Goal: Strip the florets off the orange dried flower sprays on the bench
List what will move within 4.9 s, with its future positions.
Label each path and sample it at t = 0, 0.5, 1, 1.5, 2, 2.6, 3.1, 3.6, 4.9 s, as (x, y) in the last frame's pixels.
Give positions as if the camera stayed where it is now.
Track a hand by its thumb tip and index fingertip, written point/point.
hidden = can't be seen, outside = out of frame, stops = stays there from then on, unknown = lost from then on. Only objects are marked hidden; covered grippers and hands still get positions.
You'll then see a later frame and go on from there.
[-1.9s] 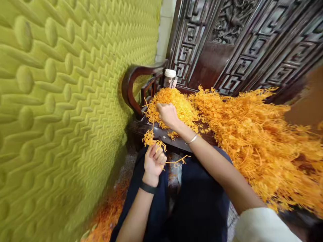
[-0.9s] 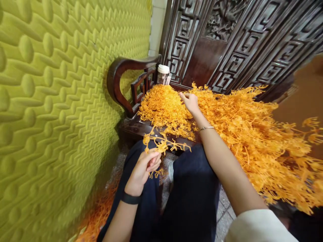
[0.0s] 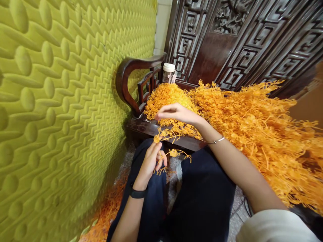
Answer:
orange dried flower sprig: (166, 143) (165, 146) (160, 144) (165, 153) (164, 148) (170, 153) (165, 151) (160, 157) (157, 143)
left hand: (162, 142)/(165, 138) (160, 142)/(167, 148) (164, 144)/(151, 130) (163, 143)/(163, 142) (157, 140)/(158, 150) (165, 144)/(166, 150) (157, 142)/(159, 146) (152, 139)/(157, 150) (147, 135)/(149, 142)
right hand: (160, 117)/(156, 119) (154, 134)/(156, 131) (151, 133)/(152, 135) (153, 144)/(153, 141) (154, 119)/(155, 120) (186, 93)/(188, 89) (171, 105)/(171, 103) (158, 138)/(153, 132) (147, 128)/(146, 128)

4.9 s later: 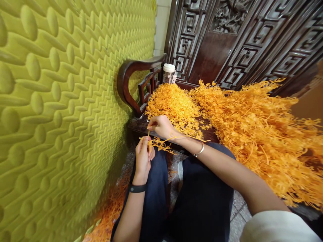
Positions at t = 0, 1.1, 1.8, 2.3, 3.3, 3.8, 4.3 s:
orange dried flower sprig: (158, 143) (166, 143) (168, 148) (155, 143) (162, 153) (158, 153) (167, 157)
left hand: (149, 136)/(151, 142) (160, 146)/(159, 146) (157, 146)/(156, 143) (161, 145)/(152, 141) (155, 143)/(159, 147) (151, 143)/(155, 147) (159, 142)/(160, 138)
right hand: (149, 128)/(148, 129) (187, 101)/(186, 96) (167, 138)/(158, 136) (154, 137)/(156, 135) (153, 134)/(156, 133) (150, 129)/(153, 128) (188, 95)/(192, 88)

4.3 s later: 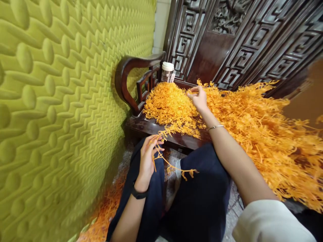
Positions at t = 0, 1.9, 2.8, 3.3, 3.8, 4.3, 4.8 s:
orange dried flower sprig: (165, 155) (173, 159) (169, 161) (166, 159) (160, 151) hidden hidden
left hand: (156, 140)/(158, 136) (169, 163)/(168, 144) (166, 162)/(163, 145) (166, 163)/(160, 147) (166, 159)/(162, 147) (163, 157)/(163, 148) (161, 157)/(166, 144)

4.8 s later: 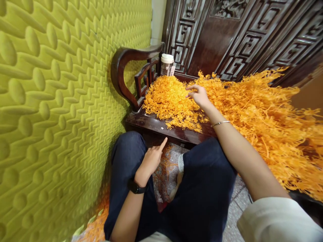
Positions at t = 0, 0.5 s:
left hand: (161, 152)/(166, 139) (178, 160)/(178, 156)

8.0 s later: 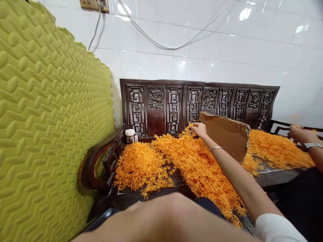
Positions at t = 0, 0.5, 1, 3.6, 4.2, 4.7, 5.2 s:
orange dried flower spray: (189, 135) (197, 124) (201, 115) hidden (170, 112) (145, 152) (138, 193)
right hand: (191, 127)/(191, 127) (199, 106)/(202, 106) (204, 85)/(206, 85) unknown

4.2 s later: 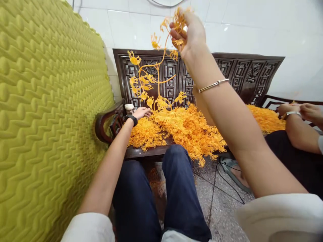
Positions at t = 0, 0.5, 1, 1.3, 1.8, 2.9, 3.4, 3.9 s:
orange dried flower spray: (156, 75) (138, 110) (136, 141) (139, 146) (140, 142) (148, 142) (148, 141) hidden
left hand: (151, 109)/(151, 112) (135, 114)/(148, 118) (132, 121)/(146, 129) (145, 127)/(149, 128) (142, 129)/(145, 131) (144, 123)/(146, 124) (146, 121)/(149, 121) unknown
right hand: (181, 9)/(175, 17) (144, 79)/(145, 78) (138, 120)/(135, 122) (137, 122)/(136, 122) (148, 127)/(149, 124) (144, 124)/(146, 124) unknown

